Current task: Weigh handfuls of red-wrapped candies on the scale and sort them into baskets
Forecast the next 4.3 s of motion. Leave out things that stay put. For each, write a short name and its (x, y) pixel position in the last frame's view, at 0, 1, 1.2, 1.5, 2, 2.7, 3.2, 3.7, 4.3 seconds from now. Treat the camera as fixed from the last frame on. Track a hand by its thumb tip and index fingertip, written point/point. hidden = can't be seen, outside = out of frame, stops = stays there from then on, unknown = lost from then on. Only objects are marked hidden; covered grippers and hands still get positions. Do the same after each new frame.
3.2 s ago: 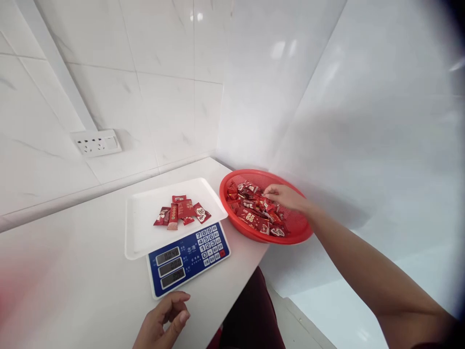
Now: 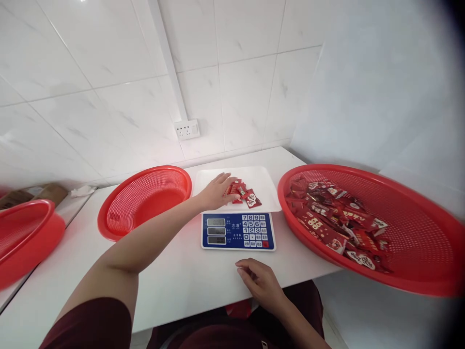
handful of red-wrapped candies: (235, 190) (236, 190) (235, 188) (226, 179) (165, 205) stops
small bunch of red-wrapped candies: (251, 200) (251, 200) (251, 200) (251, 200) (251, 200) (258, 195) (207, 170) (179, 198) (179, 198)
left hand: (240, 195)/(237, 179) (243, 205)/(244, 184) (245, 199)/(245, 186) (232, 181)/(233, 176) (180, 182)/(176, 174) (266, 200)/(260, 190) (212, 170)/(209, 169) unknown
right hand: (240, 268)/(235, 266) (240, 267)/(234, 268) (240, 266)/(234, 267) (240, 266)/(234, 267) (239, 268)/(234, 269) (240, 266)/(234, 267) (241, 267)/(234, 267) (239, 266)/(233, 266) (237, 261)/(241, 232)

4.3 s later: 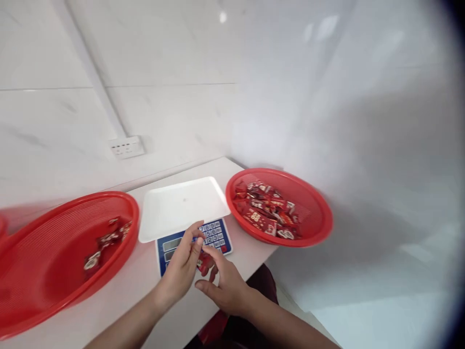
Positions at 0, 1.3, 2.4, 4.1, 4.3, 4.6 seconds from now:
red candy packet with gold print: hidden hidden (213, 185) (198, 204) stops
left hand: (198, 235)/(202, 224) (191, 221)/(195, 206) (117, 213)/(126, 196) unknown
right hand: (200, 280)/(200, 247) (280, 222)/(274, 211) (220, 194)/(216, 181) (278, 193)/(276, 183) (270, 186)/(269, 178) (225, 240)/(215, 219)

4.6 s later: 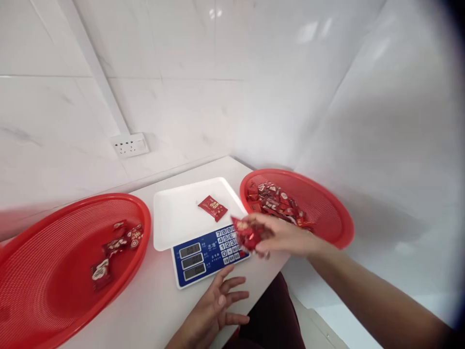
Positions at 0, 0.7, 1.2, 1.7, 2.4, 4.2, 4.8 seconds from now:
red candy packet with gold lettering: (246, 233) (202, 224) (196, 198) (186, 212) stops
red and white KitKat packet: hidden (215, 289) (219, 289) (227, 304) (232, 303) (198, 224) (198, 224)
left hand: (223, 296)/(233, 270) (216, 279)/(221, 280) (228, 290)/(229, 280) (247, 326)/(248, 299) (241, 312)/(249, 327) (235, 298)/(245, 296) (237, 300)/(245, 297)
right hand: (255, 250)/(238, 226) (208, 242)/(205, 218) (201, 212)/(204, 193) (225, 305)/(224, 307) (228, 283)/(242, 297) (279, 213)/(277, 201) (281, 194)/(279, 186)

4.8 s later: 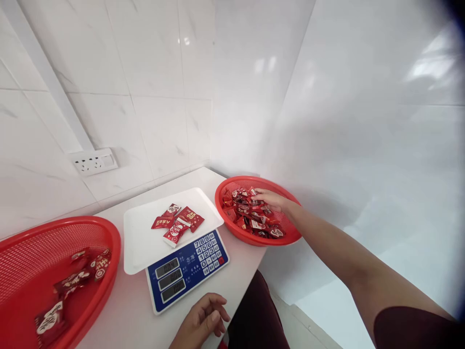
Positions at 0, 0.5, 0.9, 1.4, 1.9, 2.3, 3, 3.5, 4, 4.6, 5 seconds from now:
small red candy: hidden (192, 199) (139, 261) stops
small dark red candy: hidden hidden (192, 206) (176, 211) (176, 219) stops
left hand: (217, 309)/(226, 305) (221, 319)/(227, 308) (221, 319)/(226, 309) (221, 320)/(227, 310) (222, 321)/(226, 311) (224, 324)/(228, 312) (217, 304)/(215, 324) (214, 301)/(213, 316) (210, 299)/(216, 316) (221, 308)/(221, 319) (167, 295)/(163, 285)
right hand: (251, 199)/(249, 192) (192, 210)/(188, 204) (184, 210)/(181, 202) (170, 208)/(173, 200) (218, 219)/(211, 208) (261, 213)/(257, 207) (218, 320)/(201, 278) (213, 301)/(226, 311) (213, 292)/(218, 308) (251, 239)/(247, 229) (218, 300)/(214, 305)

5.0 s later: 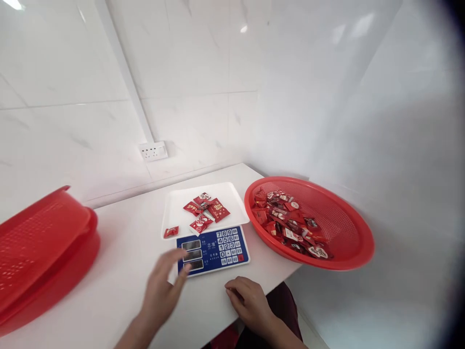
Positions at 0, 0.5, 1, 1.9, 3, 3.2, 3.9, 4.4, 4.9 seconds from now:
red plastic basket: (54, 276) (9, 289) (72, 252) (71, 268) stops
red candy packet with gold print: (217, 209) (217, 209) (217, 209) (217, 209) (217, 209) (217, 209) (212, 211) (176, 216) (120, 265)
red and white KitKat packet: (201, 223) (201, 223) (201, 223) (194, 223) (69, 293) stops
small red candy: (171, 232) (171, 232) (171, 232) (171, 232) (168, 234) (173, 233) (105, 290) stops
small dark red candy: (204, 205) (204, 205) (204, 205) (204, 205) (204, 205) (204, 205) (205, 209) (165, 205) (92, 267)
left hand: (184, 264)/(183, 256) (96, 270)/(73, 257) (123, 263)/(116, 250) (152, 282)/(155, 264) (152, 292)/(137, 267) (155, 288)/(139, 265) (153, 285)/(136, 264) (153, 285)/(140, 264) (152, 289)/(140, 266)
right hand: (230, 290)/(225, 292) (232, 293)/(226, 296) (232, 292)/(226, 294) (195, 239)/(190, 233) (163, 234)/(159, 224) (167, 233)/(161, 232) (205, 214)/(202, 202) (162, 215)/(158, 198) (184, 216)/(188, 200)

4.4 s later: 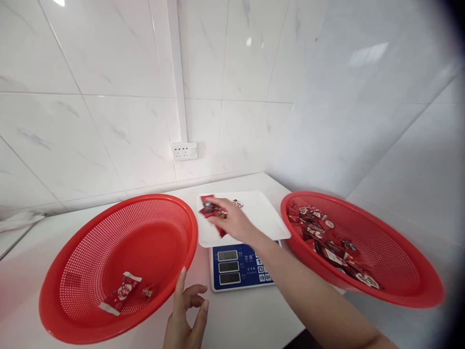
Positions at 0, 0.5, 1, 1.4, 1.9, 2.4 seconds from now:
red candy packet with gold print: (219, 221) (163, 267) stops
red candy packet with gold lettering: (226, 214) (224, 213) (226, 209) (221, 208) (181, 224) (179, 229)
small dark red candy: (209, 207) (138, 266) stops
right hand: (211, 219)/(205, 199) (220, 220)/(221, 204) (230, 211)/(225, 210) (225, 206)/(220, 205) (187, 223)/(181, 222) (184, 227)/(177, 225)

